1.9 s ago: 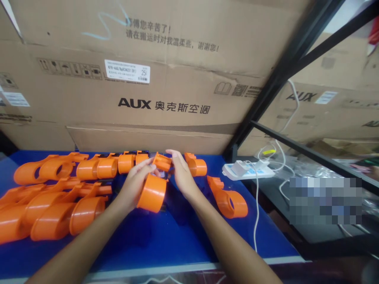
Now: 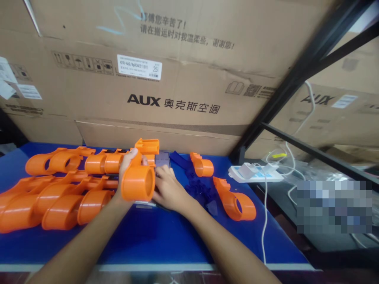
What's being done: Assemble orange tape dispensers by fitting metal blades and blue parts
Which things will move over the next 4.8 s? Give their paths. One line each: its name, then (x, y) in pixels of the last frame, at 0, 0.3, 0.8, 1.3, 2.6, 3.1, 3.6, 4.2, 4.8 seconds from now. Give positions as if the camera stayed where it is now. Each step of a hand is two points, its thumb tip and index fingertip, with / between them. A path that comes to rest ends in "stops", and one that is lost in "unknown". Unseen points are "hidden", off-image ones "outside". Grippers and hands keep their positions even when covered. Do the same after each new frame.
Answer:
orange tape dispenser: (141, 180) (142, 182) (145, 184) (154, 188) (158, 188) hidden hidden (154, 190) (155, 186)
metal blade with black holder: hidden (170, 160) (174, 157) (181, 156) (181, 155) (182, 156) (181, 157) (178, 158) (177, 152)
right hand: (149, 186)/(151, 187) (173, 162)/(172, 166) (181, 161)/(179, 157) (187, 157)/(189, 150) (187, 158)/(187, 155) (187, 159)/(187, 156) (186, 161)/(185, 157) (184, 160)/(183, 159) (188, 159)/(185, 152)

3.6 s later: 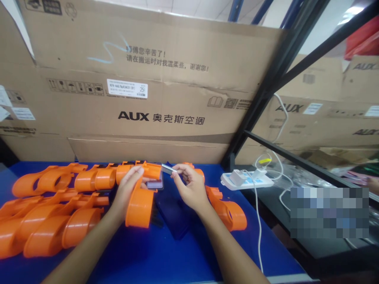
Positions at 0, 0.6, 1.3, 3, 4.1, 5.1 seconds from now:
orange tape dispenser: hidden (142, 203) (142, 200) (138, 196) (139, 208) (135, 207)
metal blade with black holder: (168, 169) (166, 169) (164, 164) (161, 173) (148, 172) (147, 171)
right hand: (173, 172)/(173, 168) (171, 172)/(170, 170) (175, 170)/(172, 163) (164, 179)/(165, 177) (167, 177)/(165, 174) (180, 185)/(180, 184)

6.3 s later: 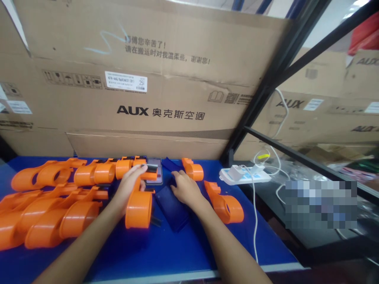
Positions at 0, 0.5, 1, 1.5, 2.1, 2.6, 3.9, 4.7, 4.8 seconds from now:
orange tape dispenser: (139, 204) (142, 206) (145, 208) (149, 209) (143, 200) (144, 203) (152, 210) (149, 211) (149, 211)
metal blade with black holder: (151, 168) (150, 169) (149, 170) (150, 170) (144, 164) (145, 166) (151, 171) stops
small blue plastic part: hidden (173, 173) (171, 174) (165, 172) (164, 194) (163, 213) (165, 170) (158, 180) (158, 180)
right hand: (173, 185)/(172, 175) (166, 171)/(170, 173) (168, 176)/(169, 173) (168, 170)/(164, 181) (163, 209)/(166, 204) (159, 224)/(154, 211) (164, 173)/(168, 170) (159, 180)/(163, 182) (159, 181)/(164, 184)

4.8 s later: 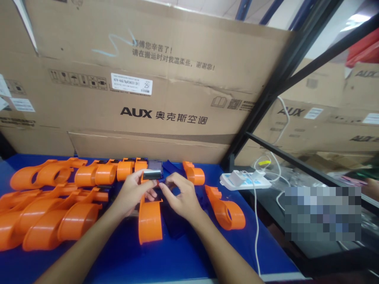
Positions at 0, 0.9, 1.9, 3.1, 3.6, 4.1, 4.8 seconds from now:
orange tape dispenser: (150, 215) (152, 218) (147, 235) (146, 210) (156, 208) (161, 205) (167, 197)
metal blade with black holder: (152, 174) (153, 177) (160, 181) hidden hidden hidden hidden
small blue plastic part: (160, 184) (159, 188) (167, 187) (152, 168) (148, 170) stops
blue plastic cover plate: hidden hidden hidden (175, 187) (178, 183) (174, 178) (172, 176)
left hand: (158, 179)/(155, 175) (161, 183)/(158, 176) (166, 189)/(162, 171) (151, 168)/(161, 171) (149, 171)/(162, 172) (151, 171)/(162, 170) (153, 172)/(153, 167)
right hand: (162, 184)/(166, 188) (161, 187)/(166, 190) (172, 180)/(161, 175) (171, 175)/(171, 180) (178, 180)/(180, 184) (172, 173)/(169, 170) (167, 180)/(164, 165)

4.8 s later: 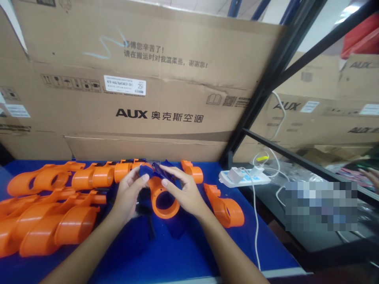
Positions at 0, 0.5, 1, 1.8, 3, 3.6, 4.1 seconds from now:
orange tape dispenser: (163, 197) (162, 193) (143, 174) (136, 178) (148, 168) (155, 167) (145, 177)
metal blade with black holder: hidden hidden hidden hidden (142, 146) (149, 147) (135, 156)
small blue plastic part: (146, 171) (144, 174) hidden hidden (144, 158) hidden hidden
blue plastic cover plate: (167, 175) (165, 177) (161, 181) (158, 183) (148, 163) (150, 171) hidden
left hand: (149, 173)/(149, 168) (148, 177)/(145, 163) (152, 182)/(146, 158) (151, 177)/(144, 164) (152, 175)/(137, 158) (133, 193)/(131, 168) (58, 246)/(63, 210)
right hand: (163, 180)/(159, 165) (162, 184)/(160, 167) (159, 191)/(161, 166) (157, 193)/(157, 170) (154, 189)/(154, 174) (163, 177)/(162, 176) (158, 180)/(158, 181)

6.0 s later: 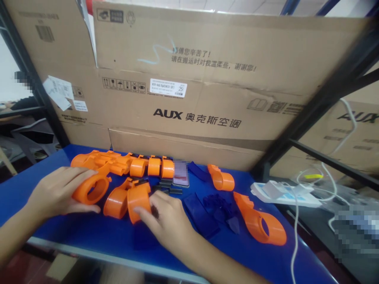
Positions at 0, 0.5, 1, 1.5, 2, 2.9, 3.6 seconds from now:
orange tape dispenser: (139, 201) (119, 201) (100, 212) (106, 220) stops
orange tape dispenser: (96, 185) (88, 179) (109, 177) (127, 181) (155, 191) (196, 191) (193, 204)
orange tape dispenser: (117, 201) (96, 202) hidden hidden hidden (101, 205) (101, 205)
left hand: (92, 199)/(93, 174) (90, 191)/(86, 167) (110, 193)/(107, 164) (124, 200)/(123, 168) (149, 214)/(150, 177) (144, 213)/(144, 188) (184, 179)/(187, 172)
right hand: (137, 208)/(148, 214) (121, 208)/(128, 214) (119, 216)/(115, 217) (124, 229)/(121, 225) (179, 173)/(175, 170) (202, 165)/(195, 164) (199, 167)/(191, 169)

